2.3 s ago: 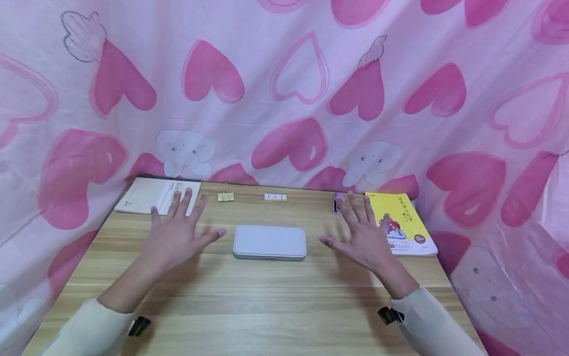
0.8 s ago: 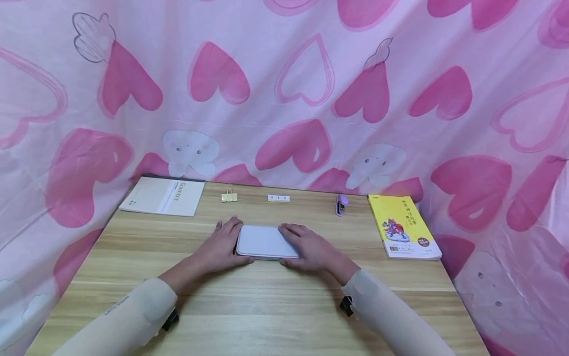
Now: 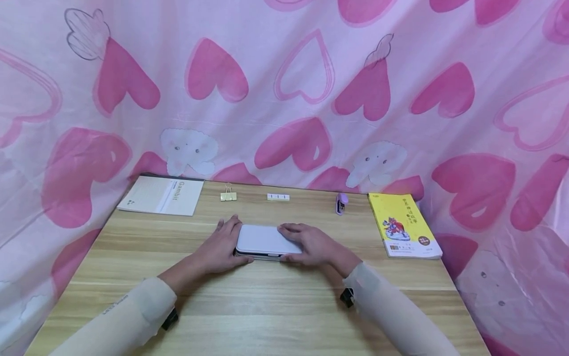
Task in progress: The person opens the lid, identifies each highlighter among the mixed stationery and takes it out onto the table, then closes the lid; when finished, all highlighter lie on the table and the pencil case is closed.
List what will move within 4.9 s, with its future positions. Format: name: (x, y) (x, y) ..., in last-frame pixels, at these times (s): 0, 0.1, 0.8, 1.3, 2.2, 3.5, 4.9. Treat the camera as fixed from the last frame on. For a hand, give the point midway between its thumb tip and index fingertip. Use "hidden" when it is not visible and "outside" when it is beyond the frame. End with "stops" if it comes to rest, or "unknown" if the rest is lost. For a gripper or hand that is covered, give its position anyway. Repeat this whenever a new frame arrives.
right hand: (280, 244) (280, 244) (281, 236) (289, 214) (285, 233) (281, 235) (271, 234)

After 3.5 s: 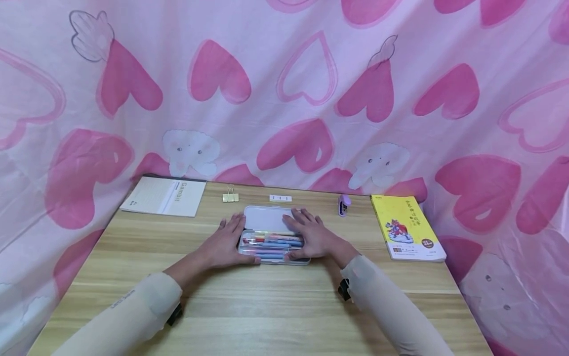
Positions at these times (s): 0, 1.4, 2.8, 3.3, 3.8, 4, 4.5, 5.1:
pale yellow-green highlighter: (272, 233) (272, 233) (326, 230) (334, 232) stops
right hand: (283, 237) (273, 235) (328, 231) (333, 234) (331, 235) (321, 232) (281, 238) (279, 239)

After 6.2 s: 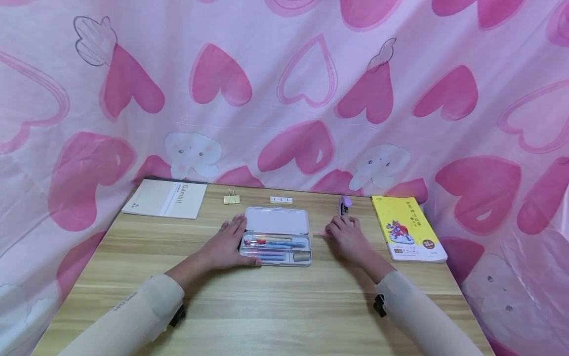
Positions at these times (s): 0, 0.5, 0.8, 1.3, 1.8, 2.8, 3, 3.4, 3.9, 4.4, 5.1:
pale yellow-green highlighter: (335, 234) (335, 234) (335, 229) (335, 221) (331, 226) (333, 230) stops
right hand: (328, 234) (331, 236) (330, 236) (327, 226) (325, 229) (310, 233) (300, 243) (299, 247) (299, 247) (284, 242) (284, 247)

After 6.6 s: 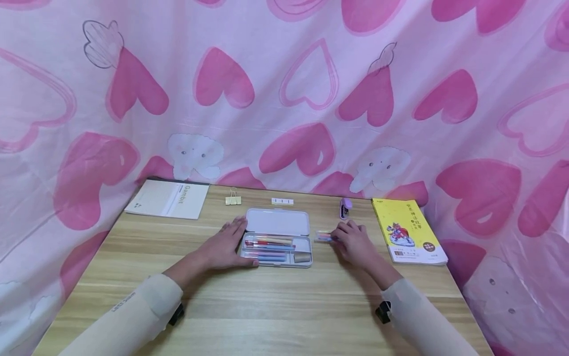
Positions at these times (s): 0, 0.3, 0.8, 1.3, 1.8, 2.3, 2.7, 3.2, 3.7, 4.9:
light blue highlighter: (276, 247) (276, 247) (276, 247) (276, 247) (276, 247) (276, 246) (274, 244) (293, 240) (326, 239) (336, 243)
right hand: (332, 242) (334, 243) (335, 243) (323, 240) (279, 247) (272, 251) (272, 248) (294, 239) (323, 241) (334, 245)

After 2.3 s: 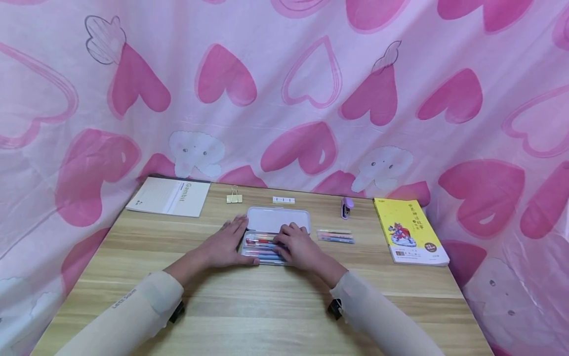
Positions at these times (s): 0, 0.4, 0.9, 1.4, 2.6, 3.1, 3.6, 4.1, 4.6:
light blue highlighter: (277, 245) (275, 243) (294, 239) (328, 239) (337, 243) stops
right hand: (273, 249) (273, 247) (295, 239) (325, 241) (336, 245) (329, 245) (286, 243) (273, 242) (271, 242)

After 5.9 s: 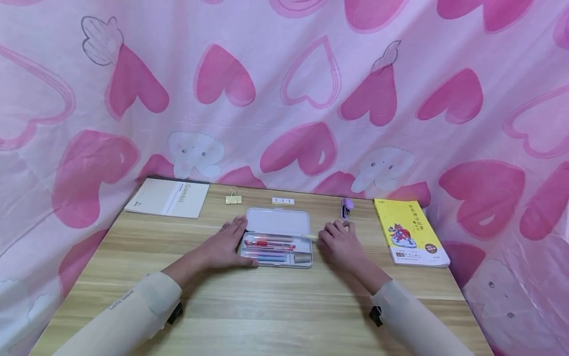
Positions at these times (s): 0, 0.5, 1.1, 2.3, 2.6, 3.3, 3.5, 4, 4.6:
pale yellow highlighter: (317, 238) (335, 245) (336, 246) (337, 248) (337, 248) (337, 248) (337, 248) (337, 248) hidden
pale pink highlighter: (276, 243) (276, 243) (276, 243) (276, 243) (276, 242) (275, 240) (275, 241) (284, 239) (325, 243)
right hand: (320, 240) (336, 247) (335, 250) (282, 241) (276, 243) (275, 241) (273, 241) (288, 238) (327, 245)

